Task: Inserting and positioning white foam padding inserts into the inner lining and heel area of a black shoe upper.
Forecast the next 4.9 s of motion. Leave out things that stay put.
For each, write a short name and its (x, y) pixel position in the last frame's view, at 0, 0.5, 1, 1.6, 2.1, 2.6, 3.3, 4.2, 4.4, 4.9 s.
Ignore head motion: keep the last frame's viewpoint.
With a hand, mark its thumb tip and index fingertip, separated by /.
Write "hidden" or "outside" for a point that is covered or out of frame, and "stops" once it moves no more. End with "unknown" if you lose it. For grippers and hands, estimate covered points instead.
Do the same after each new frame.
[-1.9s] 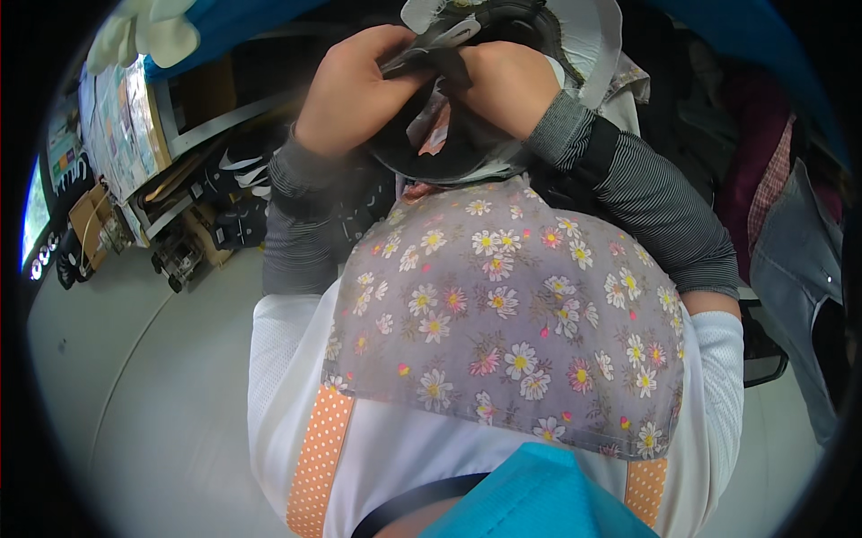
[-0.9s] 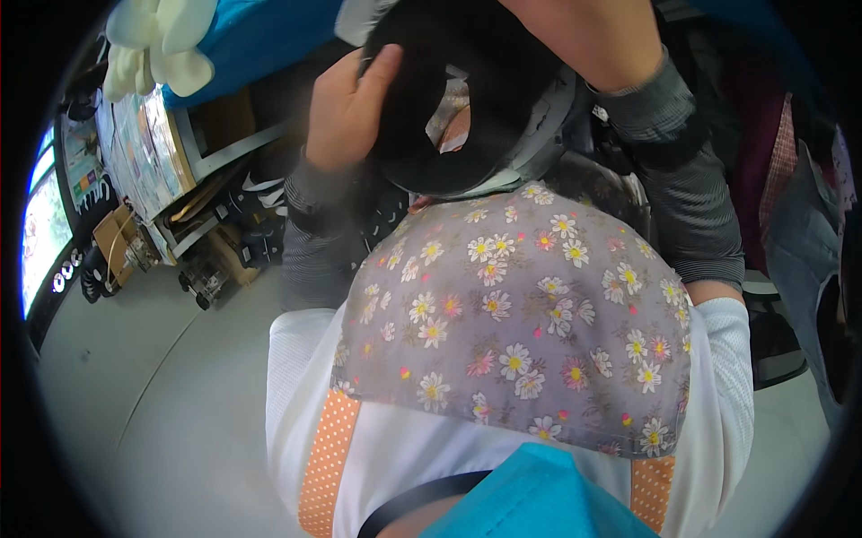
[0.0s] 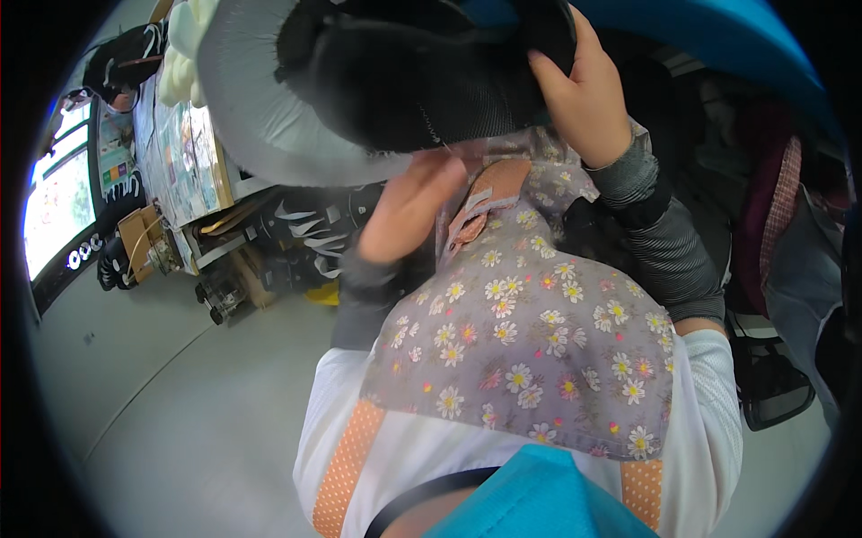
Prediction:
black shoe upper with white edging: (391, 81) (426, 206) (441, 213) (457, 208) (458, 206) (460, 208) (459, 210) (456, 205) stops
left hand: (452, 171)/(464, 158) (383, 161)/(385, 136) (452, 171)/(439, 166) (476, 181)/(458, 174) (469, 185)/(461, 183) (454, 159)/(443, 160) (450, 158)/(435, 159) (447, 156)/(432, 160) (447, 154)/(431, 161) (444, 152)/(421, 151)
right hand: (542, 46)/outside (469, 154)/(451, 120) (487, 159)/(476, 141) (500, 154)/(481, 135) (501, 154)/(482, 133) (482, 162)/(479, 141) (486, 160)/(459, 142) (474, 149)/(457, 131) (477, 148)/(459, 132) (458, 148)/(452, 131)

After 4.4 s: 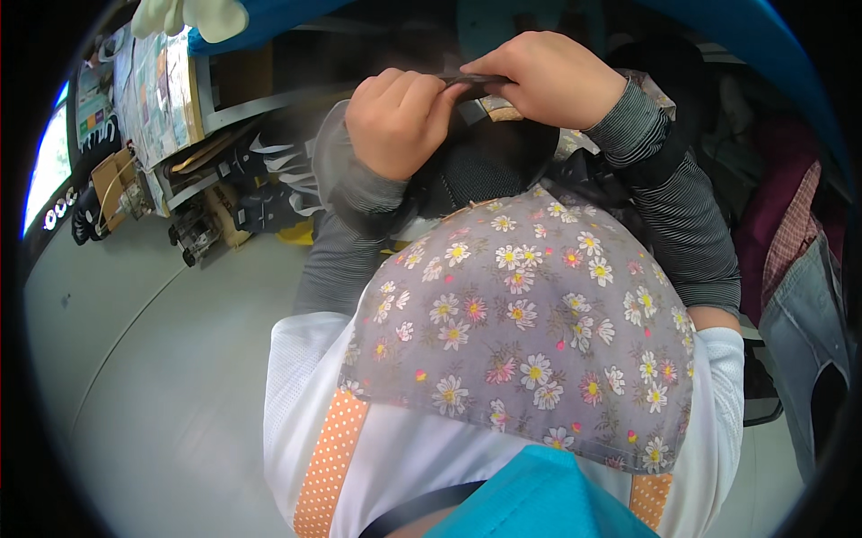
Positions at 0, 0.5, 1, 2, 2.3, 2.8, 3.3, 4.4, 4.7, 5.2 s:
black shoe upper with white edging: (458, 141) (455, 139) (456, 136) (458, 142) (456, 136) (455, 136) (455, 133) (455, 120) (456, 108) (445, 98)
left hand: (455, 83)/(435, 87) (452, 80)/(425, 75) (457, 90)/(440, 90) (443, 88)/(425, 85) (432, 93)/(413, 88) (430, 83)/(418, 83) (438, 75)/(430, 63) (414, 61)/(386, 65) (408, 68)/(368, 73) (350, 68)/(337, 94)
right hand: (491, 82)/(472, 62) (468, 78)/(465, 59) (484, 69)/(471, 51) (472, 86)/(467, 68) (470, 81)/(460, 64) (485, 84)/(463, 71) (450, 79)/(459, 60) (456, 70)/(483, 56) (454, 46)/(487, 45) (492, 48)/(513, 31)

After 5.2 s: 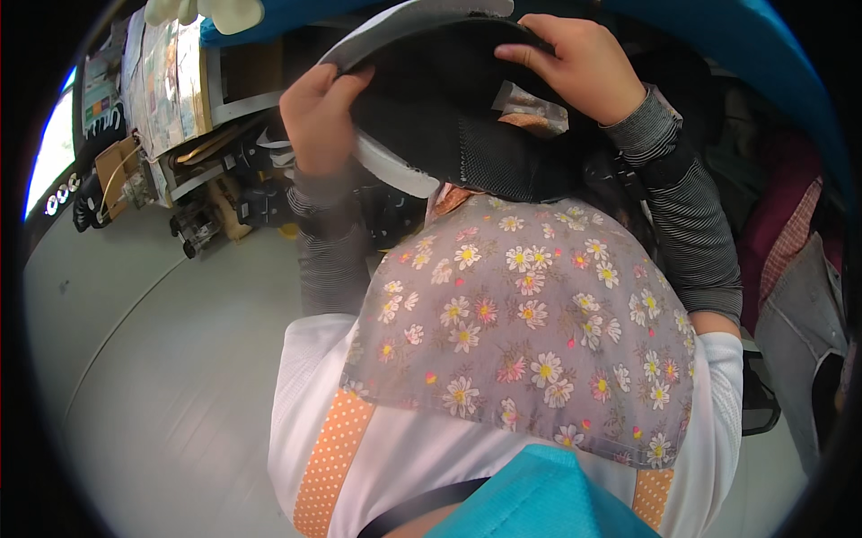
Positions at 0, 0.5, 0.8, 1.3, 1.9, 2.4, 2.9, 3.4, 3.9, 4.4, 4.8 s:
black shoe upper with white edging: (458, 101) (425, 73) (407, 46) (627, 67) (362, 50) (408, 197) (635, 118) (659, 182) (635, 162) (613, 164) (617, 169)
left hand: (365, 67)/(351, 92) (266, 72)/(267, 43) (432, 45)/(449, 25) (501, 73)/(497, 38) (440, 49)/(449, 17) (489, 103)/(513, 70) (526, 72)/(533, 14) (547, 145)/(535, 113) (512, 137)/(523, 77) (511, 142)/(520, 95) (515, 135)/(531, 90)
right hand: (506, 54)/(527, 38) outside outside (551, 45)/outside (433, 60)/outside outside outside (600, 12)/(600, 24) (602, 113)/(598, 85) (535, 106)/(525, 90) (564, 115)/(530, 100)

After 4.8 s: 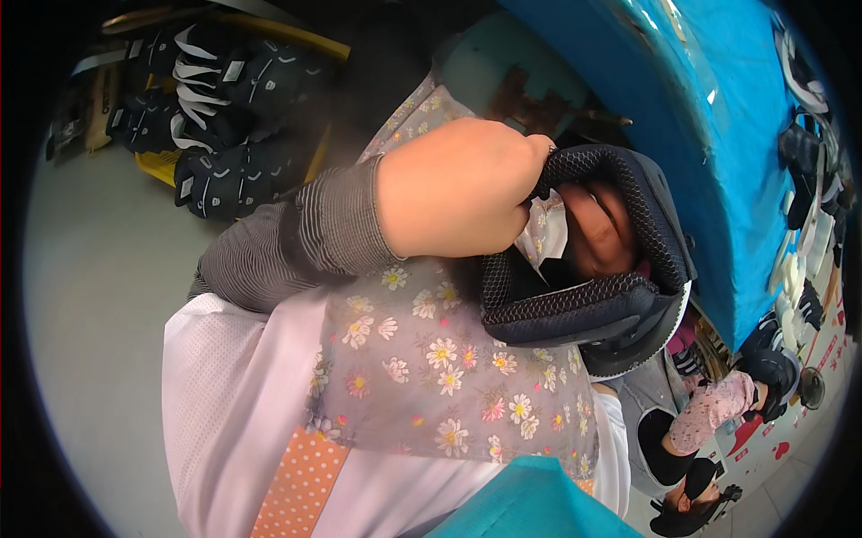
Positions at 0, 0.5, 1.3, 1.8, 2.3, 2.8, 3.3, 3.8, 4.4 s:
black shoe upper with white edging: (593, 258) (595, 243) (602, 252) (599, 254) (596, 240) (456, 207) (401, 250) (374, 256) (381, 245)
left hand: (510, 189)/(541, 158) (516, 186)/(531, 158) (519, 195)/(535, 168) (514, 199)/(521, 171) (511, 189)/(525, 158) (472, 109)/(479, 83) (479, 87)/(495, 63) (438, 14)/(500, 43) (435, 13)/outside
right hand: (562, 195)/(562, 180) (557, 171)/(571, 158) (565, 180)/(579, 164) (563, 184)/(569, 166) (551, 184)/(550, 165) (532, 134)/(550, 102) (517, 173)/(551, 128) (512, 231)/(536, 174) (581, 150)/(601, 139)

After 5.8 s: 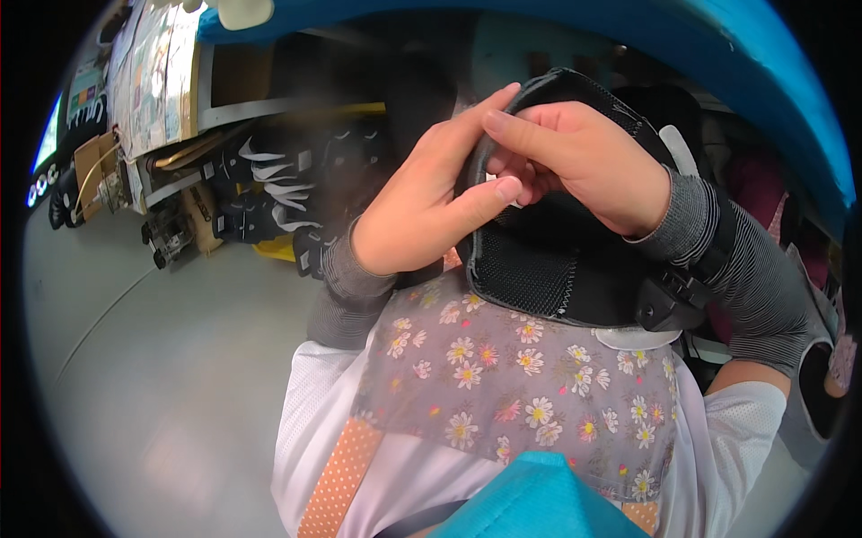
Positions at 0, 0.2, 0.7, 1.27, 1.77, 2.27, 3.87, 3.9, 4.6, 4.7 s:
left hand: (507, 180)/(504, 91) (506, 188)/(499, 97) (514, 190)/(517, 105) (500, 178)/(517, 108) (505, 179)/(517, 112) (514, 183)/(522, 103) (530, 200)/(536, 113) (529, 201)/(536, 113) (521, 196)/(542, 121) (521, 194)/(542, 123)
right hand: (492, 111)/(495, 173) (497, 125)/(491, 170) (508, 142)/(511, 183) (517, 161)/(522, 185) (525, 132)/(510, 170) (522, 137)/(514, 170) (557, 124)/(541, 160) (557, 124)/(540, 161) (555, 146)/(553, 171) (557, 148)/(555, 173)

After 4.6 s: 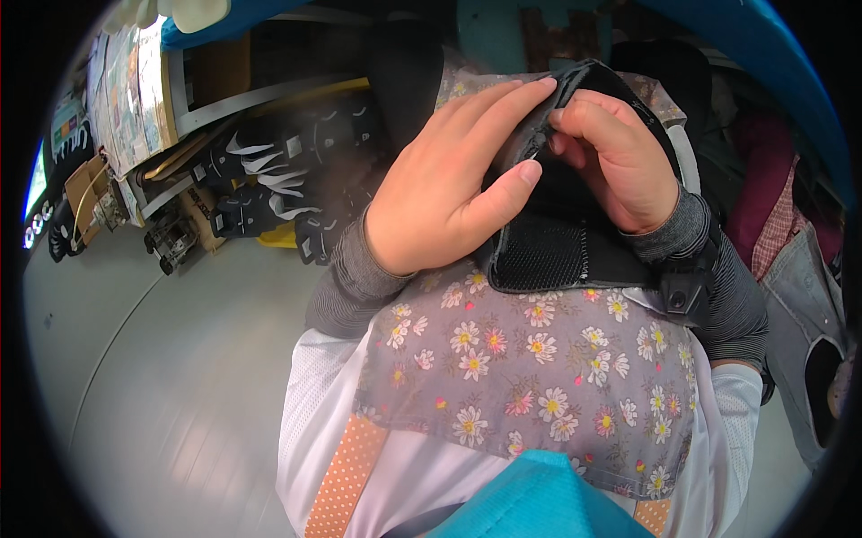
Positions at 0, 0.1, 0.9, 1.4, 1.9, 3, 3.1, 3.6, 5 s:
black shoe upper with white edging: (582, 186) (583, 186) (575, 186) (574, 202) (566, 198) (571, 181) (572, 183) (576, 177) (584, 169)
left hand: (522, 170)/(540, 82) (522, 168)/(540, 84) (526, 125)/(517, 89) (510, 116)/(501, 85) (479, 99)/(484, 73) (453, 129)/(486, 71) (447, 131)/(488, 70) (445, 150)/(483, 81) (477, 87)/(490, 66)
right hand: (558, 109)/(558, 138) (560, 112)/(560, 141) (550, 74)/(534, 129) (524, 144)/(521, 178) (524, 164)/(534, 189) (501, 171)/(522, 205) (502, 176)/(531, 209) (555, 195)/(582, 183) (560, 145)/(540, 120)

